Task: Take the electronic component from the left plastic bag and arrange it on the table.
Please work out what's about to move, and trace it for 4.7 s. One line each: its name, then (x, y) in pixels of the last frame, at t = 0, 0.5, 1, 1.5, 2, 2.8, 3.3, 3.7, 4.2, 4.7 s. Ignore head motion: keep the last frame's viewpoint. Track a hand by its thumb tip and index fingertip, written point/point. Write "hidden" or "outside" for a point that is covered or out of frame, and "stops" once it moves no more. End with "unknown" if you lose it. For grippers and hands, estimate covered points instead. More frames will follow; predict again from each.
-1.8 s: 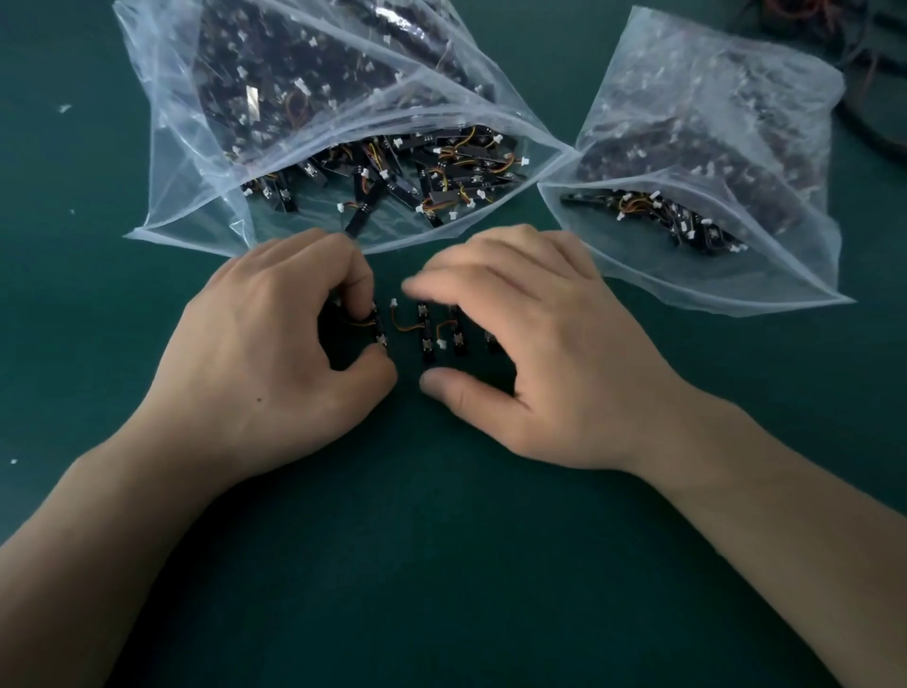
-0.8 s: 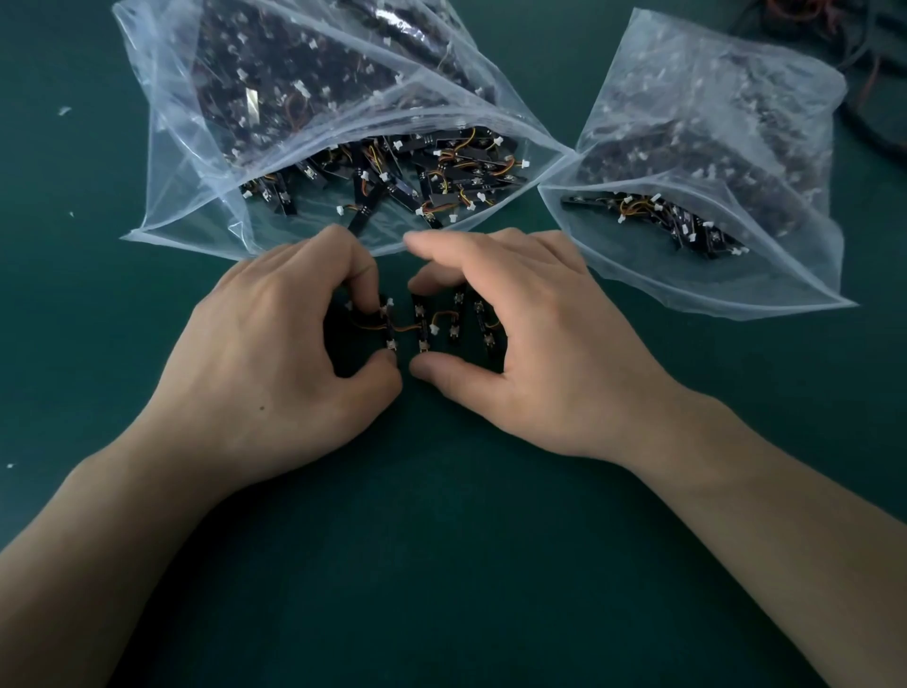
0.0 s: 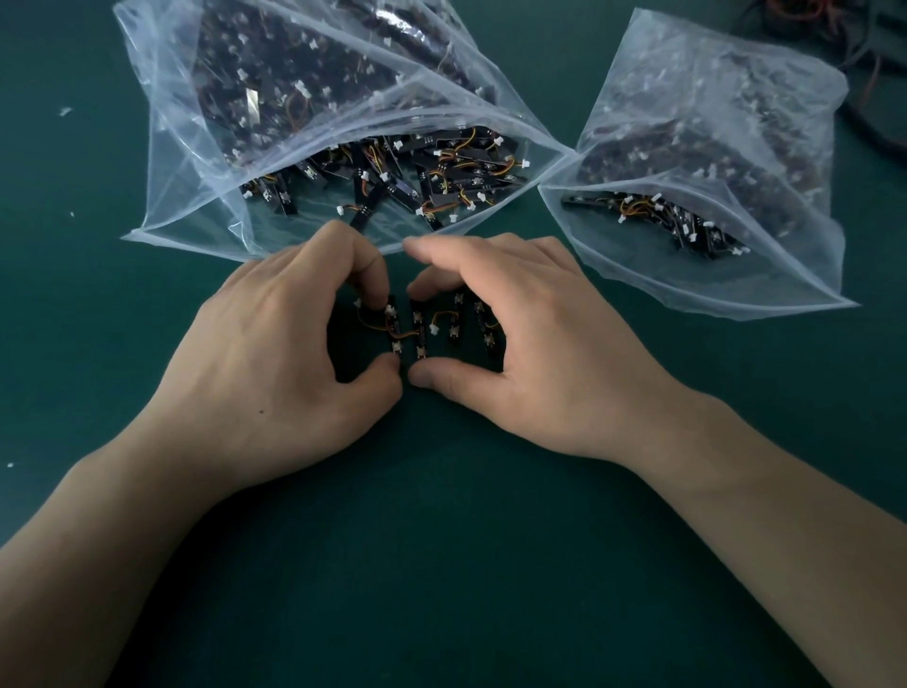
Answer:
left hand: (397, 371)/(383, 303) (398, 367)/(403, 258) (415, 372)/(412, 262) (426, 367)/(416, 262) (419, 369)/(416, 268) (421, 357)/(416, 266) (420, 349)/(416, 264) (369, 284)/(378, 243) (385, 178)/(373, 137) (372, 190)/(379, 179)
right hand: (414, 372)/(422, 248) (455, 365)/(464, 243) (456, 363)/(449, 251) (451, 359)/(445, 251) (486, 363)/(475, 248) (523, 349)/(486, 242) (515, 350)/(480, 237) (509, 342)/(484, 222) (521, 300)/(506, 204) (507, 296)/(502, 208)

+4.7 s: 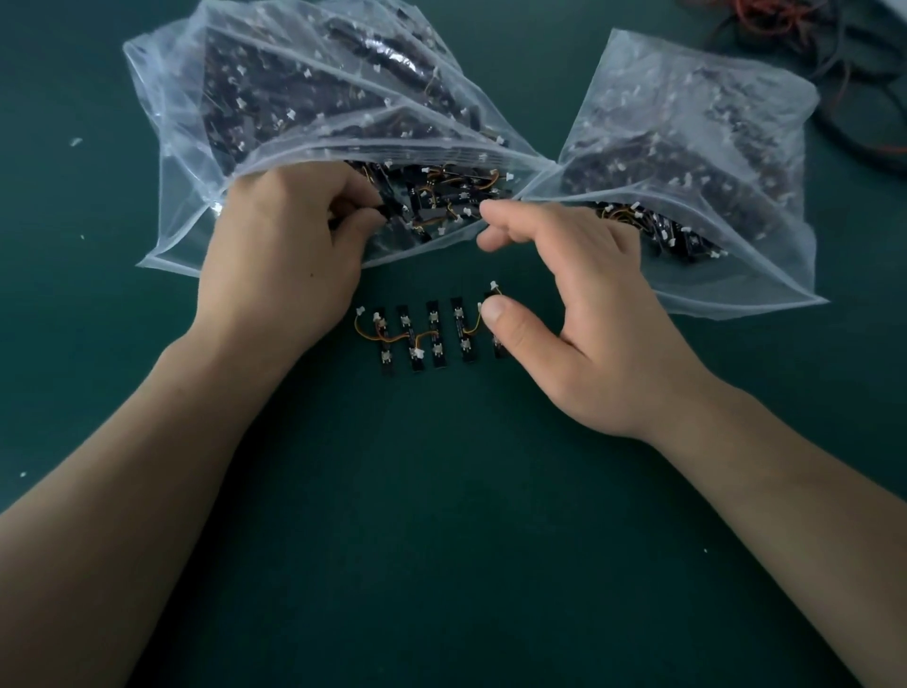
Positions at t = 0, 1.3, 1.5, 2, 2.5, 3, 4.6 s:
black circuit strip with orange wire: hidden (459, 455) (479, 425) (450, 432) (409, 430) (392, 418) (387, 417)
black circuit strip with orange wire: hidden (344, 193) (357, 204) (360, 205) (363, 210) (360, 202) (360, 202)
left hand: (366, 207)/(373, 196) (362, 188)/(380, 178) (377, 194)/(391, 185) (382, 192)/(393, 183) (384, 194)/(400, 191) (379, 198)/(398, 195) (379, 199)/(398, 199)
right hand: (495, 303)/(489, 220) (400, 457)/(421, 444) (423, 422)/(462, 451) (463, 404)/(525, 424) (421, 433)/(407, 414) (432, 426)/(405, 429) (404, 418)/(392, 423)

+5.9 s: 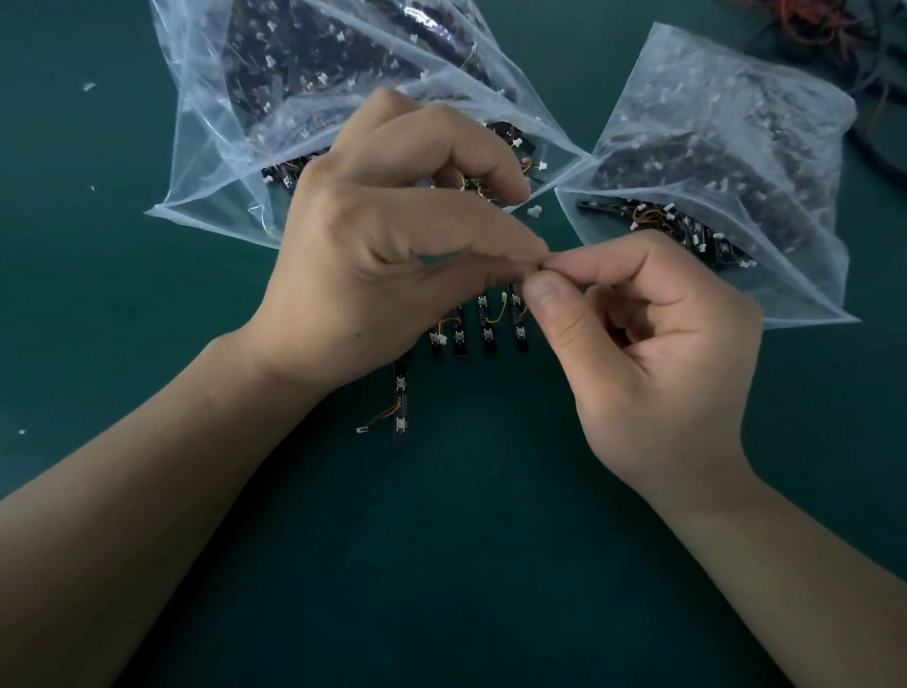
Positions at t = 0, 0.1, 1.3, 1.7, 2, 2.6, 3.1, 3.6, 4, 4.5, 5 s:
black circuit strip with orange wire: (512, 238) (522, 243) (507, 284) (501, 271) (514, 265) (440, 394) (437, 401) stops

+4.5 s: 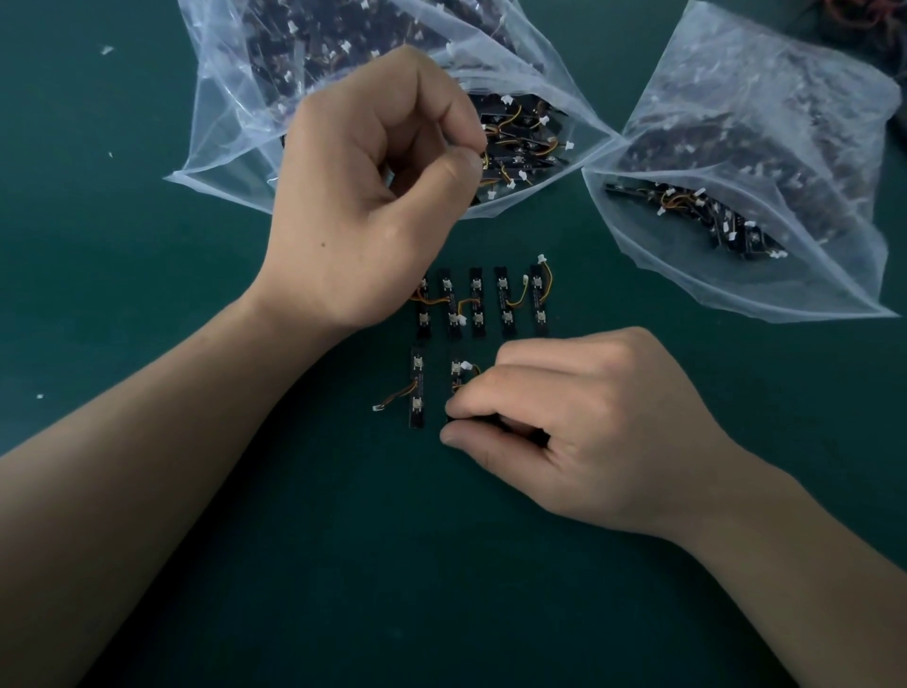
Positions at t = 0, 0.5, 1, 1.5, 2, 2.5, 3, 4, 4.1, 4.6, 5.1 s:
black circuit strip with orange wire: hidden hidden hidden (451, 179) (519, 177) (528, 285) (524, 274) (540, 305) (540, 303) (514, 382) (506, 376)
left hand: (447, 166)/(459, 163) (440, 165)/(456, 162) (479, 193)/(507, 175) (457, 176)/(473, 157) (476, 190)/(499, 182) (477, 251)/(522, 251) (490, 257)/(520, 257) (556, 251)/(550, 257) (528, 200)/(547, 243) (481, 145)/(516, 220) (474, 139)/(511, 216)
right hand: (455, 399)/(473, 411) (460, 394)/(475, 410) (480, 366)/(489, 386) (480, 364)/(489, 385) (549, 289)/(552, 276) (515, 329)/(536, 229) (540, 298)/(534, 286) (547, 295)/(553, 300) (547, 300)/(550, 303) (524, 371)/(528, 380) (527, 354)/(526, 358)

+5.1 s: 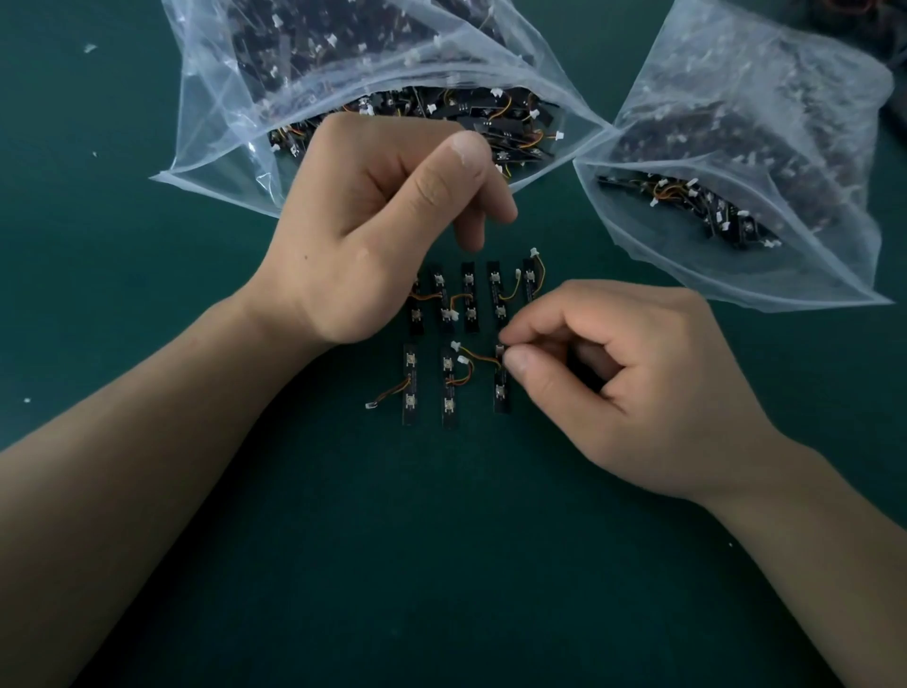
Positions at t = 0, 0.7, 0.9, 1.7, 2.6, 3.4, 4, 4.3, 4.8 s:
black circuit strip with orange wire: (500, 372) (496, 375) (496, 375) (488, 386) (488, 387) (482, 381) stops
black circuit strip with orange wire: hidden hidden hidden hidden hidden hidden hidden (427, 181) (458, 135)
left hand: (462, 131)/(501, 210) (472, 144)/(497, 216) (470, 150)/(496, 220) (481, 152)/(495, 220) (483, 154)/(499, 224) (445, 121)/(473, 199) (389, 103)/(408, 174) (407, 176)/(437, 155) (427, 152)/(454, 121)
right hand: (520, 348)/(520, 353) (495, 385)/(499, 360) (492, 385)/(485, 355) (493, 402)/(487, 402) (486, 406)/(501, 378) (486, 395)/(494, 373) (488, 395)/(486, 360) (486, 385)/(489, 366) (530, 314)/(533, 280)

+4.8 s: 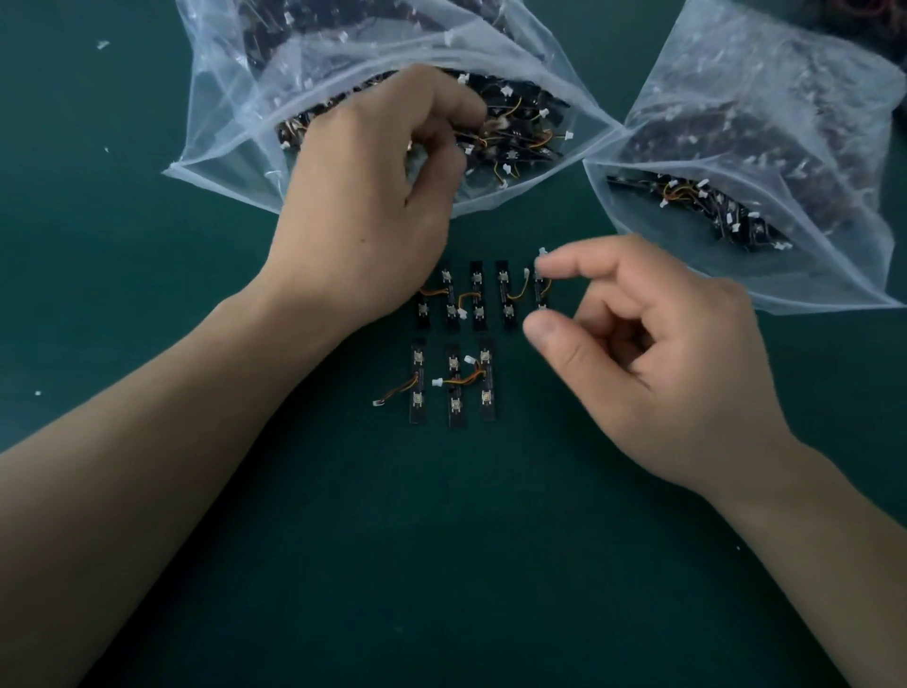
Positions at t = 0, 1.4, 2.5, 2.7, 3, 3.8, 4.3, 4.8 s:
black circuit strip with orange wire: (468, 133) (562, 267) (516, 369) (516, 367) (517, 366) (516, 371) stops
left hand: (437, 150)/(464, 119) (547, 272)/(547, 272) (434, 164)/(494, 163) (433, 167)/(493, 163) (429, 166)/(491, 162) (422, 158)/(488, 154) (401, 145)/(465, 142) (446, 181)/(474, 183)
right hand: (539, 313)/(542, 279) (560, 284)/(566, 276) (515, 365)/(532, 377) (512, 366)/(527, 379) (546, 349)/(557, 365) (533, 376)/(536, 373) (535, 376)/(535, 380) (535, 371)/(539, 382)

